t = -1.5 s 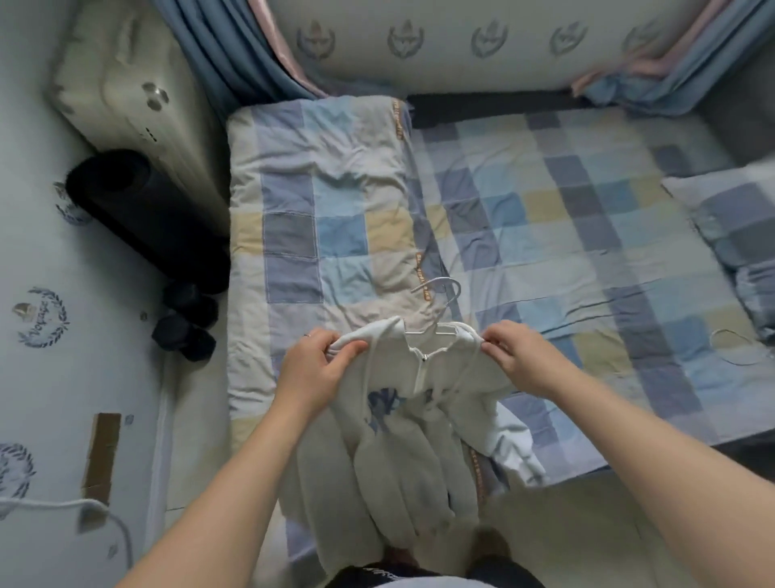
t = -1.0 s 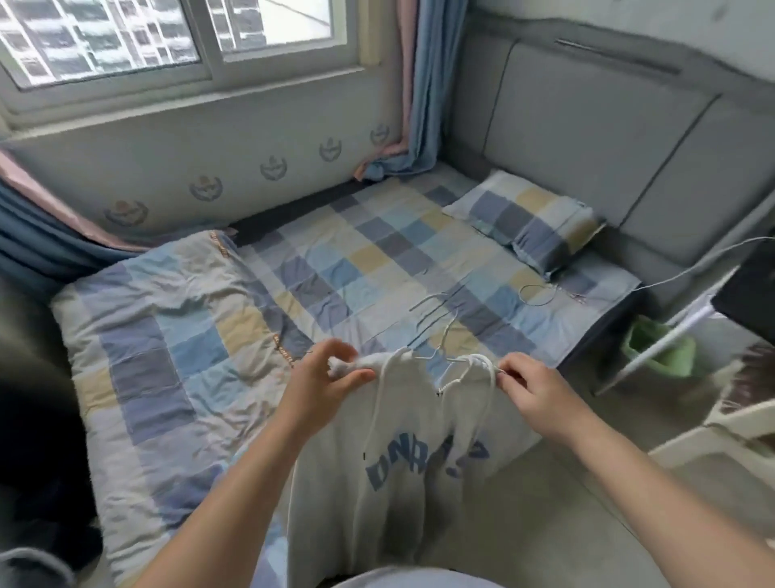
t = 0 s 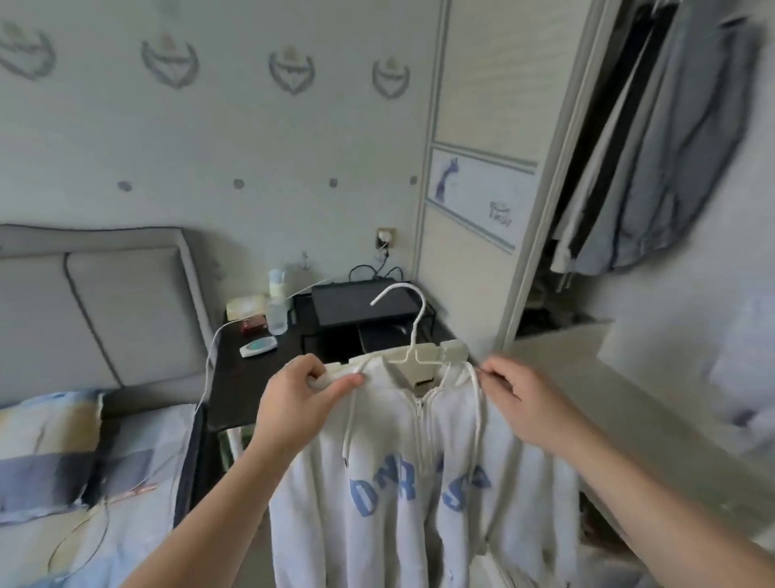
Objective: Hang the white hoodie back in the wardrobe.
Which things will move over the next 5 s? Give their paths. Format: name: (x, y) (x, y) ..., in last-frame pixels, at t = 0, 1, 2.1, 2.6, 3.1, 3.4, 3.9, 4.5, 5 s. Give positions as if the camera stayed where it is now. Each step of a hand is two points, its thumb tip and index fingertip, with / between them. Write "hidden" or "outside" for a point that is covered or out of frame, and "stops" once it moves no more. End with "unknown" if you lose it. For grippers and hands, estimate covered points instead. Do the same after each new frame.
white hoodie with blue letters on a hanger: (418, 479) (697, 185) outside outside outside outside outside outside outside
left hand: (361, 374)/(321, 390) (688, 50)/(643, 80) outside outside outside outside outside outside outside
right hand: (480, 375)/(491, 392) outside outside outside outside outside outside outside outside

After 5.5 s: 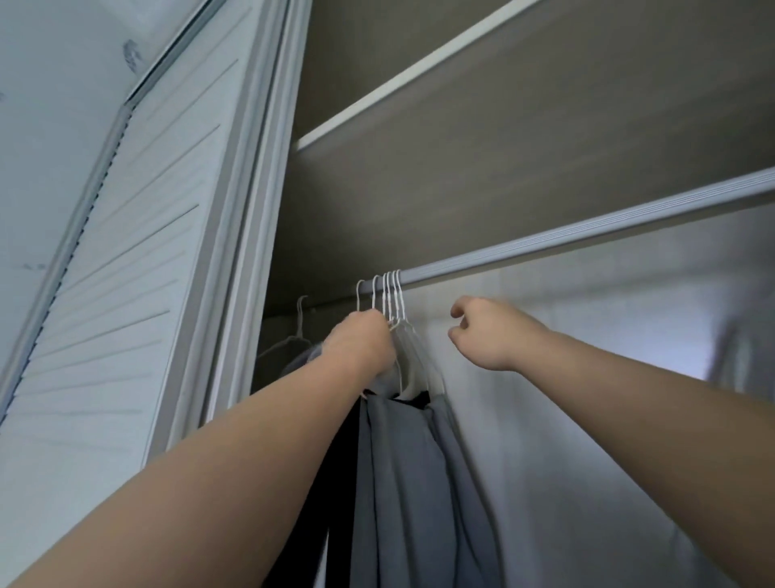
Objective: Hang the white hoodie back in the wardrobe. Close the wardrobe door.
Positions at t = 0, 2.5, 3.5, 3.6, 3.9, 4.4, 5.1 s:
bunch of grey and black trousers on hangers: (394, 473) (468, 478) (428, 501) stops
white slatted sliding wardrobe door: (133, 315) (133, 315) (133, 315) (133, 315) (133, 315) (6, 389) (39, 385)
left hand: (377, 349)/(378, 339) (436, 335)/(443, 353) (269, 206)/(275, 198) (177, 203)/(191, 185) (44, 338)/(76, 303) (67, 447)/(85, 391) (125, 466)/(136, 394)
right hand: (455, 327)/(453, 316) (459, 312)/(457, 317) (378, 254)/(376, 203) (289, 271)/(277, 207) (3, 418)/(2, 324) (36, 489)/(80, 392) (122, 509)/(159, 388)

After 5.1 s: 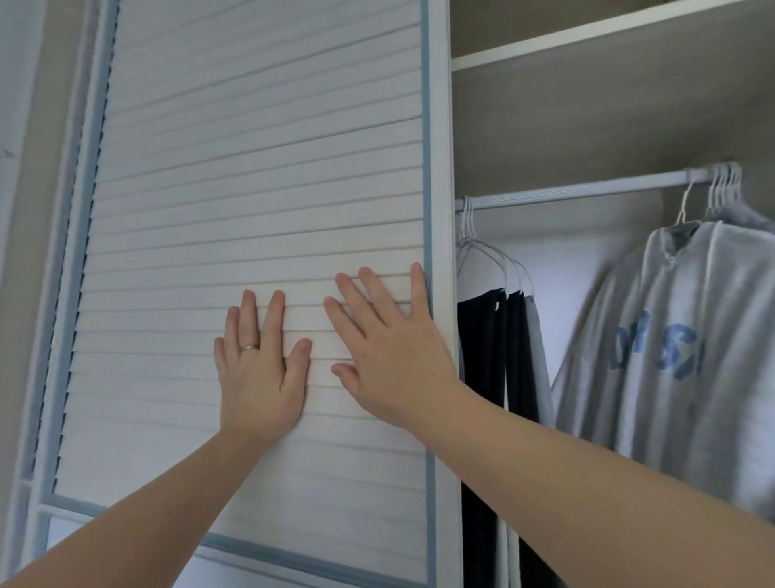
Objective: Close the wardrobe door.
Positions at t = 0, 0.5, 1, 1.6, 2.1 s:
white slatted sliding wardrobe door: (248, 285) (351, 275) (478, 276) (593, 284) (610, 291)
left hand: (298, 339)/(274, 294) (431, 350)/(398, 295) (611, 375)/(570, 304) outside/(735, 303) outside/(752, 301)
right hand: (332, 357)/(332, 289) (482, 363)/(473, 293) (688, 366)/(667, 288) outside outside

